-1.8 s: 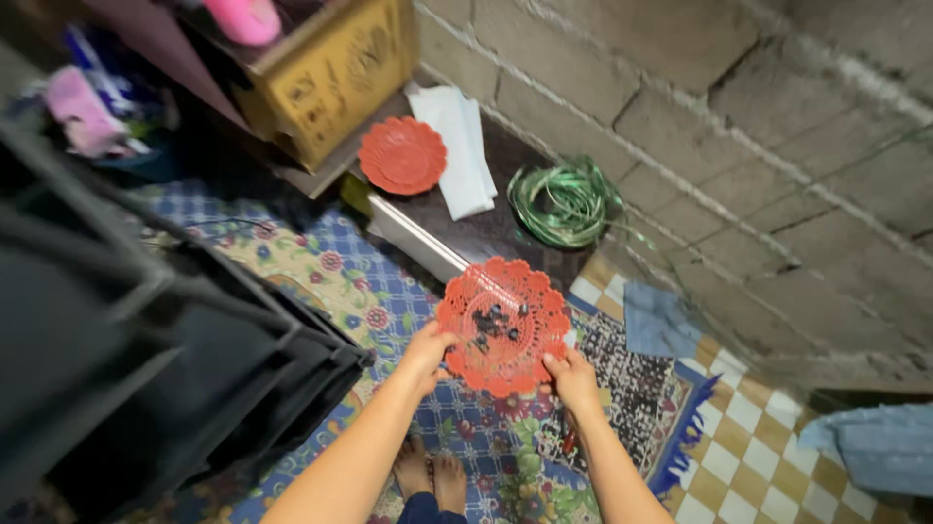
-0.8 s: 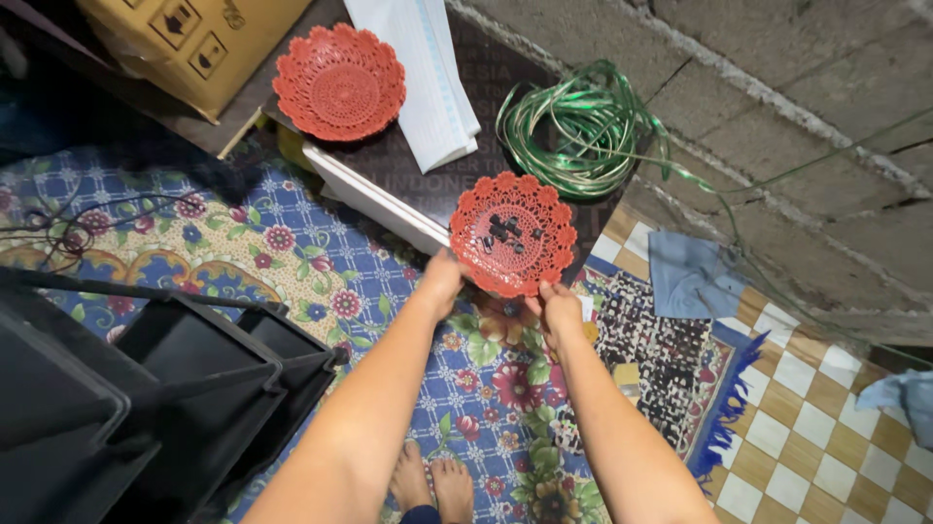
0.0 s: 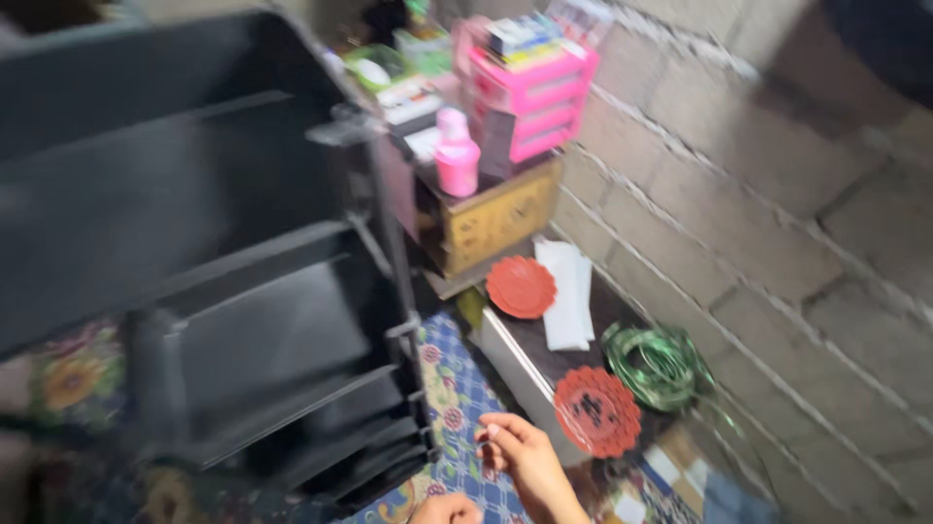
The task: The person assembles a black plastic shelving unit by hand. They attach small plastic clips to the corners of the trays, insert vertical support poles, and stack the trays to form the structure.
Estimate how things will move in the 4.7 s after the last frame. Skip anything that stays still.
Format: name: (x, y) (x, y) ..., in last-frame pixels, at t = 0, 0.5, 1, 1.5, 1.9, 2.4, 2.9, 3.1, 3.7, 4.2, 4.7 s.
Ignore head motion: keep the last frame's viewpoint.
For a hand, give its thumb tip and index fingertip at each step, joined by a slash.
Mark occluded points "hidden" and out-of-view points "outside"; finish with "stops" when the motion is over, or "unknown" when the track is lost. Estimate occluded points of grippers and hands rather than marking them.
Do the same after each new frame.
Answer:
left hand: (480, 497)/(479, 503) outside outside outside outside outside outside outside (341, 85)/(321, 51) (355, 114)/(349, 66) (365, 109)/(356, 62)
right hand: (494, 428)/(483, 422) (244, 350)/(235, 347) (25, 380)/(34, 361) (29, 358)/(31, 337) outside outside outside (283, 177)/(294, 172) (384, 157)/(379, 151) (361, 153)/(365, 138) (370, 153)/(378, 140)

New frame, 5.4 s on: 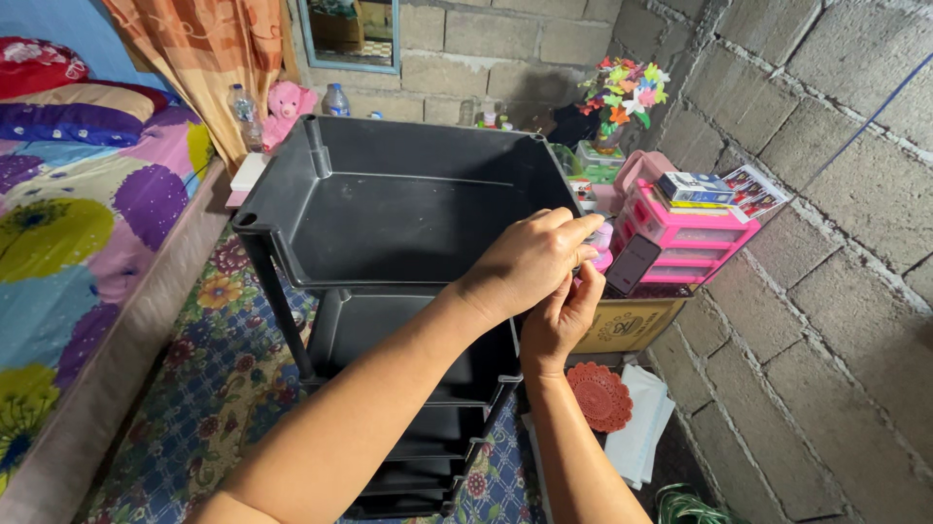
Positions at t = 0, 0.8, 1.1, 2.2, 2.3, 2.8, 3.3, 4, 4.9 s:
black plastic shelf tray: (408, 213) (408, 213) (408, 213) (408, 213) (408, 213) (408, 213) (408, 213) (408, 213) (429, 201)
left hand: (588, 254)/(595, 224) (285, 137)/(289, 113) (213, 142)/(235, 136) (335, 167)/(351, 164) (330, 168)/(347, 163) (329, 165)/(345, 156) (328, 159)/(344, 154) (262, 135)/(282, 118) (501, 117)/(516, 101)
right hand: (565, 273)/(575, 258) (614, 255)/(617, 241) (392, 148)/(397, 148) (293, 138)/(309, 119) (296, 140)/(306, 120) (291, 141)/(300, 128) (289, 136)/(298, 113) (543, 83)/(554, 79) (525, 195)/(515, 185)

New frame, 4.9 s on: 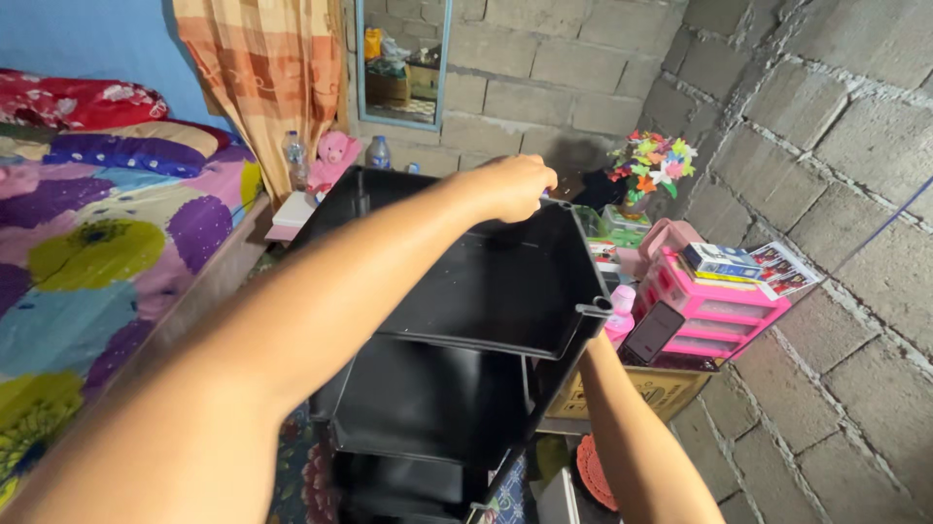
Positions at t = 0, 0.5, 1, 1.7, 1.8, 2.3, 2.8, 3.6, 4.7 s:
black plastic shelf tray: (459, 277) (433, 274) (424, 285) (420, 276) (422, 275) (421, 284) (417, 270) (445, 247) outside
left hand: (533, 204)/(549, 190) (536, 221)/(556, 198) (532, 216)/(558, 212) (526, 214)/(547, 220) (525, 214)/(547, 220) (520, 216)/(549, 223) (525, 201)/(560, 195) (325, 146)/(313, 175) outside
right hand: (552, 273)/(542, 262) (543, 266)/(534, 256) (540, 254)/(532, 243) (539, 237)/(524, 228) (538, 237)/(522, 227) (554, 237)/(541, 221) (578, 243)/(551, 235) (608, 219)/(594, 230) outside

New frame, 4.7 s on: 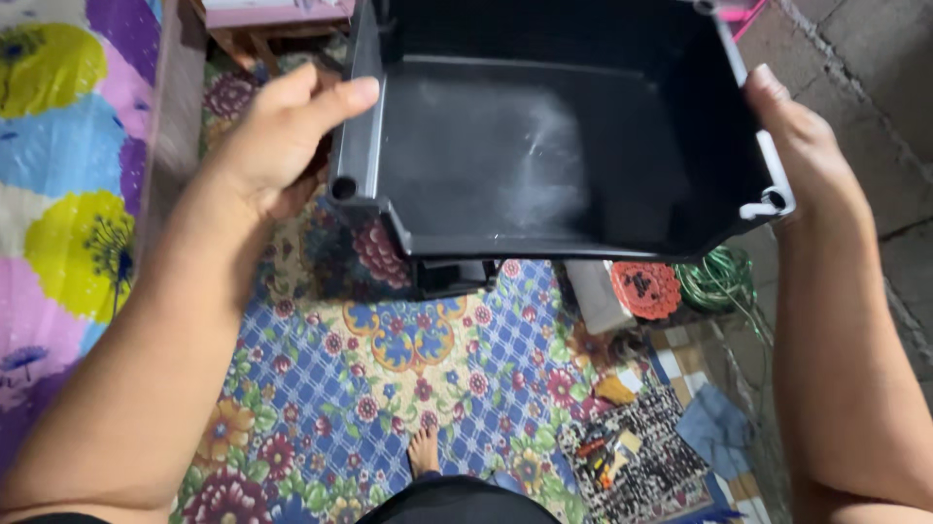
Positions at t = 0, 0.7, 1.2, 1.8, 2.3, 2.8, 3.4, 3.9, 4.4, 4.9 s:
black plastic shelf tray: (554, 138) (495, 309) (465, 311) (461, 319) (467, 329) stops
left hand: (366, 90)/(373, 90) (419, 347)/(410, 344) (424, 370)/(420, 366) (418, 384)/(418, 373) (420, 380)/(416, 369) (432, 382)/(433, 384) (494, 222)/(497, 222) (533, 119)/(519, 96) (561, 131)/(561, 67) (553, 134)/(555, 88)
right hand: (763, 75)/(725, 94) (569, 307)/(561, 295) (528, 338)/(523, 330) (516, 346)/(514, 337) (516, 357)/(512, 352) (532, 364)/(526, 359) (601, 140)/(589, 135) (579, 55)/(593, 37) (572, 46)/(568, 51) (573, 30)/(558, 60)

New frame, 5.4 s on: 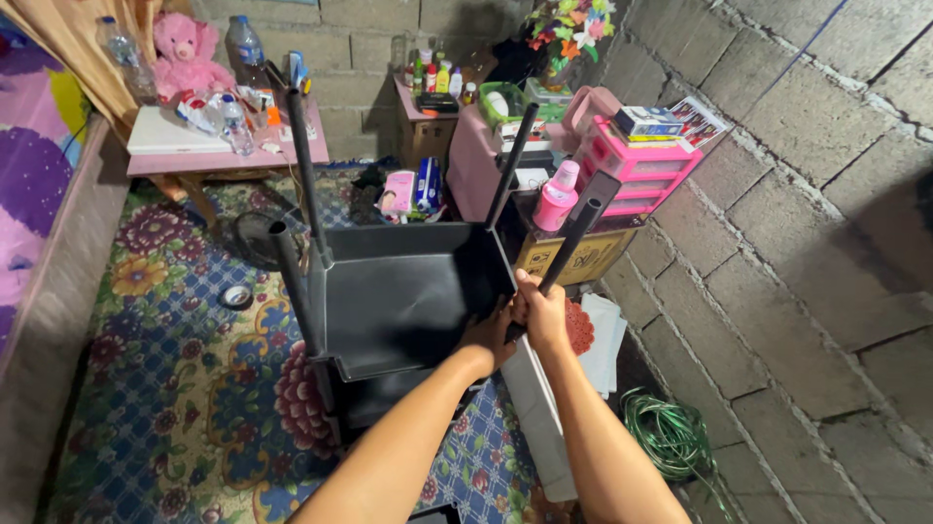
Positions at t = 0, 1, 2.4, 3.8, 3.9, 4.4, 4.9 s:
black support pole: (561, 258) (570, 214) hidden (346, 299) stops
left hand: (513, 347)/(510, 300) (520, 346)/(515, 291) (474, 302)/(461, 268) (475, 316)/(457, 287) stops
right hand: (523, 272)/(527, 299) (539, 246)/(534, 257) (518, 216)/(523, 213) (491, 181)/(486, 204) (489, 182)/(486, 204) (484, 186)/(484, 205) (478, 189)/(487, 209)

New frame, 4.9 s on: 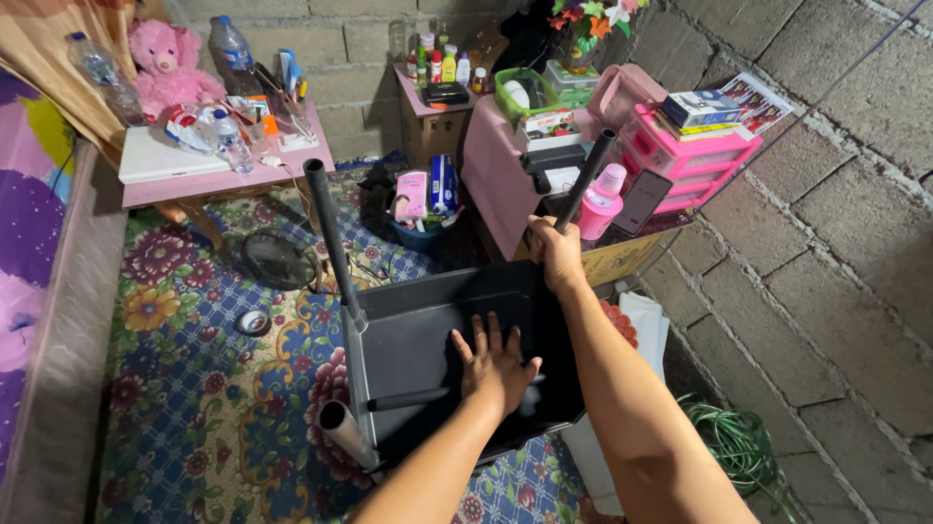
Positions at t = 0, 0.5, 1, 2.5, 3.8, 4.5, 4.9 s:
black support pole: (577, 194) (582, 192) (584, 179) (452, 352) (425, 365) stops
black support pole: (348, 435) (348, 435) (348, 435) (348, 435) (363, 413) (361, 404) (357, 394)
left hand: (538, 359)/(513, 324) (535, 360)/(512, 324) (534, 362)/(511, 327) (386, 499)/(383, 489) (388, 426)/(375, 384) (385, 431)/(380, 388) (391, 435)/(379, 388)
right hand: (532, 217)/(545, 241) (536, 216)/(547, 242) (545, 193)/(546, 224) (485, 358)/(477, 344) (361, 383)/(367, 421) (353, 377)/(363, 419) (350, 390)/(365, 417)

